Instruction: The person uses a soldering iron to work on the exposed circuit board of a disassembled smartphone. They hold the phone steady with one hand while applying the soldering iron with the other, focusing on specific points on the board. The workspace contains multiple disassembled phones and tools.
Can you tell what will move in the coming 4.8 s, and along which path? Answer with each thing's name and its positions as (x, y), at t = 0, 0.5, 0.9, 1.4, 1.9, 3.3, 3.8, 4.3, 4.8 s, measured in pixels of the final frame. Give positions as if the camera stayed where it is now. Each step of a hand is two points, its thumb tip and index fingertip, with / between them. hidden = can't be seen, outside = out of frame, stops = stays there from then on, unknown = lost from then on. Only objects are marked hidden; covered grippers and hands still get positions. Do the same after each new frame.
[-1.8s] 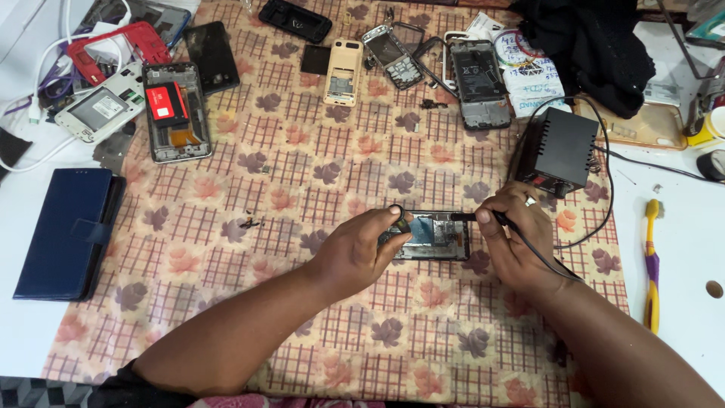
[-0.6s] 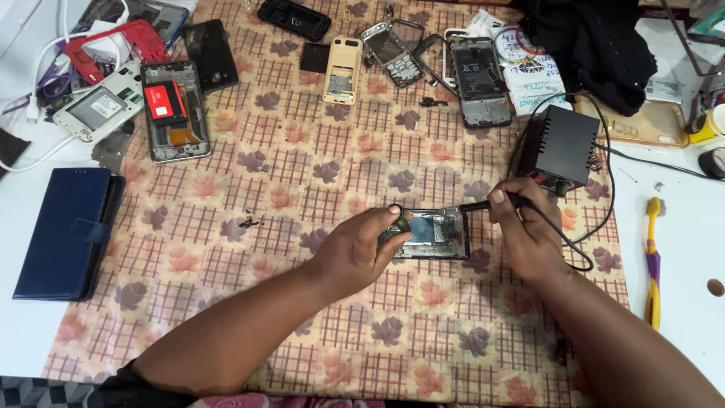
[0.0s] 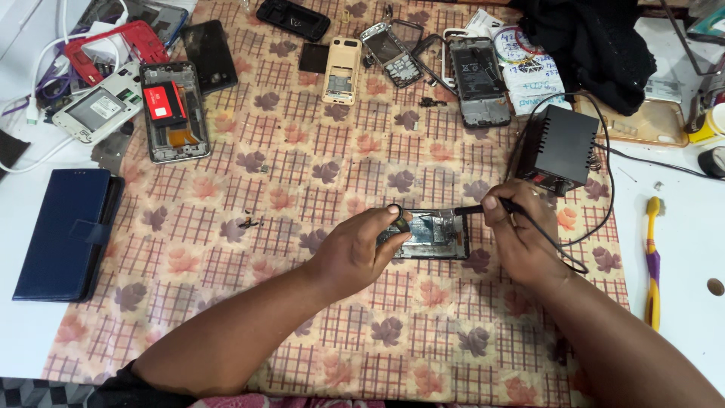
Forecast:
black corded soldering iron: (473, 210) (456, 231) (485, 202) (477, 206) (473, 210) (471, 210) (465, 220) (474, 209) (470, 209)
right hand: (488, 202)/(492, 202) (463, 236)/(473, 239) (505, 189)/(502, 192) (493, 193)/(494, 195) (489, 201)/(491, 199) (486, 204)/(489, 204) (473, 216)/(480, 216) (491, 204)/(492, 201) (485, 204)/(487, 202)

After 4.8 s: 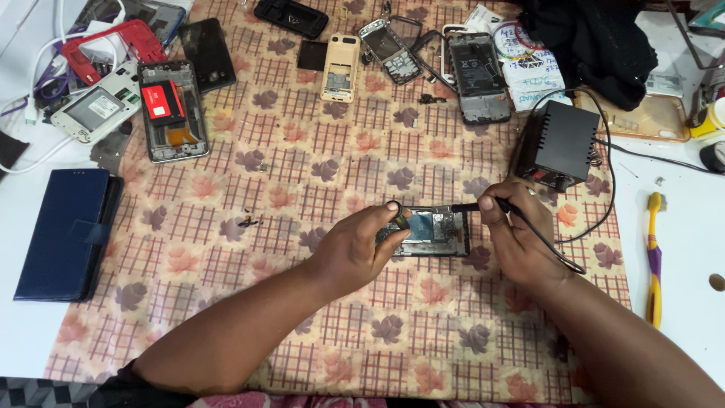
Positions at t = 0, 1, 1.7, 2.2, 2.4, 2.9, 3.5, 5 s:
black corded soldering iron: (469, 207) (469, 206) (473, 199) (485, 199) (479, 204) (478, 204) (478, 206) (487, 201)
right hand: (485, 201)/(487, 199) (485, 200)/(487, 196) (491, 183)/(492, 189) (505, 190)/(504, 188) (496, 194)/(499, 190) (492, 196)/(497, 191) (492, 195)/(498, 194) (502, 185)/(505, 188)

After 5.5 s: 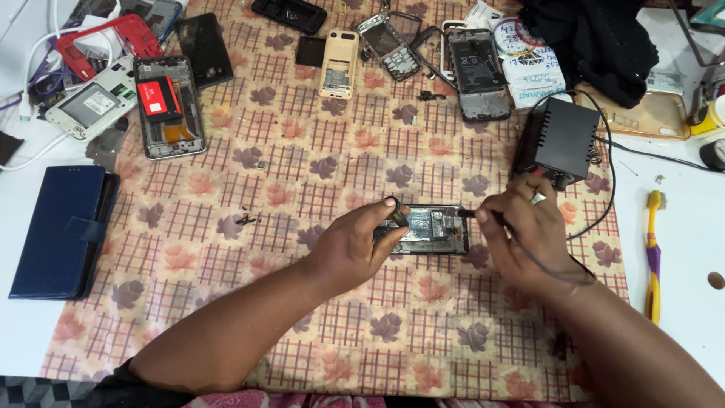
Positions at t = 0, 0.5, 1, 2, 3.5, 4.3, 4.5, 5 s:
black corded soldering iron: (473, 214) (490, 201) (486, 203) (473, 218) (481, 208) stops
right hand: (481, 210)/(489, 210) (506, 187)/(511, 187) (501, 191)/(506, 188) (485, 217)/(487, 214) (494, 199)/(498, 199) (506, 193)/(511, 192) (502, 193)/(508, 191) (499, 195)/(504, 195)

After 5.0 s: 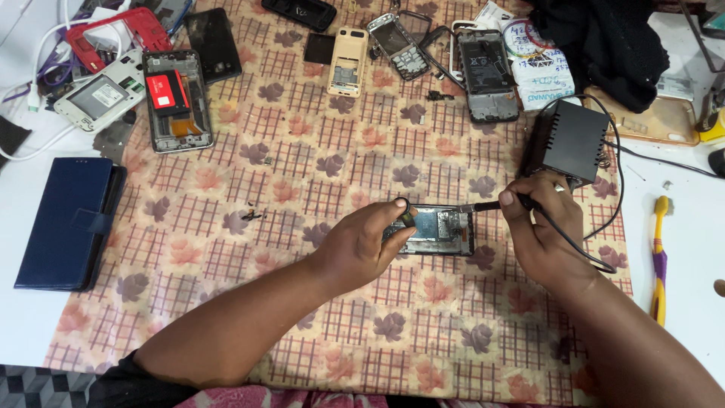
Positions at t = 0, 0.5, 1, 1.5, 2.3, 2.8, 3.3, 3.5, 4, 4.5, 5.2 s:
black corded soldering iron: (492, 206) (489, 208) (486, 212) (498, 200) (477, 219) (476, 225) (488, 216) (486, 215) (485, 214) (479, 220) (494, 211)
right hand: (507, 195)/(512, 195) (504, 199)/(507, 198) (493, 207)/(499, 207) (514, 190)/(517, 187) (487, 221)/(492, 221) (479, 230)/(485, 228) (497, 212)/(503, 214) (496, 210)/(501, 210) (494, 211)/(499, 211) (484, 223)/(490, 221) (505, 204)/(510, 200)

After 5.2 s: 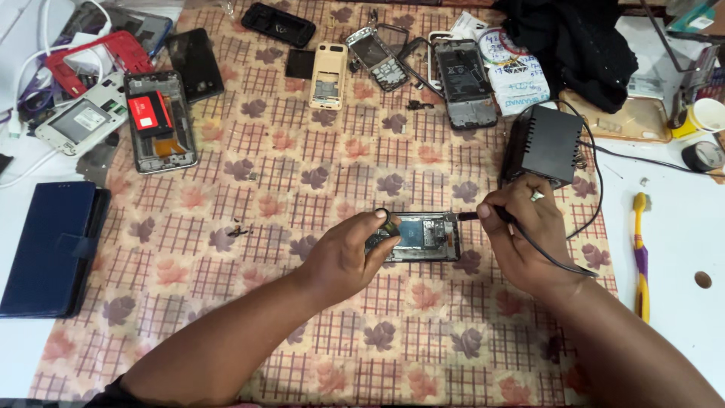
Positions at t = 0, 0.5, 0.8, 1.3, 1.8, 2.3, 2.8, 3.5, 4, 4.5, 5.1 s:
black corded soldering iron: (475, 215) (471, 215) (469, 217) (469, 218) (469, 218) (470, 218) (483, 212) (493, 210) (489, 211) (490, 210) (472, 204)
black and green screwdriver: (387, 224) (387, 225) (387, 225) (386, 225) (384, 226) (382, 224) (360, 202) (369, 204) (374, 210) (380, 213) (385, 217)
left hand: (396, 244)/(381, 218) (396, 243)/(381, 219) (395, 243)/(381, 219) (394, 244)/(380, 219) (394, 246)/(378, 221) (391, 245)/(375, 221) (371, 223)/(353, 189) (377, 222)/(359, 193) (383, 228)/(365, 204) (387, 232)/(371, 205) (391, 245)/(378, 207)
right hand: (484, 208)/(489, 204) (480, 208)/(483, 205) (477, 211)/(480, 209) (476, 213)/(480, 210) (477, 212)/(481, 209) (476, 213)/(480, 210) (495, 204)/(500, 198) (503, 198)/(510, 197) (500, 198)/(508, 198) (499, 198)/(505, 197) (479, 203)/(485, 199)

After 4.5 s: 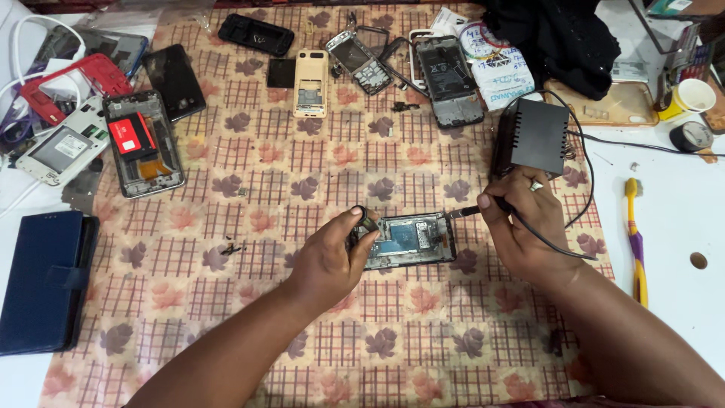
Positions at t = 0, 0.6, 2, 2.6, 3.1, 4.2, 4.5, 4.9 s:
black corded soldering iron: (476, 210) (458, 204) (451, 216) stops
black and green screwdriver: (366, 221) (372, 224) (385, 235) stops
left hand: (376, 238)/(355, 214) (381, 251)/(363, 215) (390, 254)/(389, 237) (394, 254)/(379, 232) stops
right hand: (484, 197)/(490, 196) (465, 202)/(471, 198) (460, 214)/(467, 210) stops

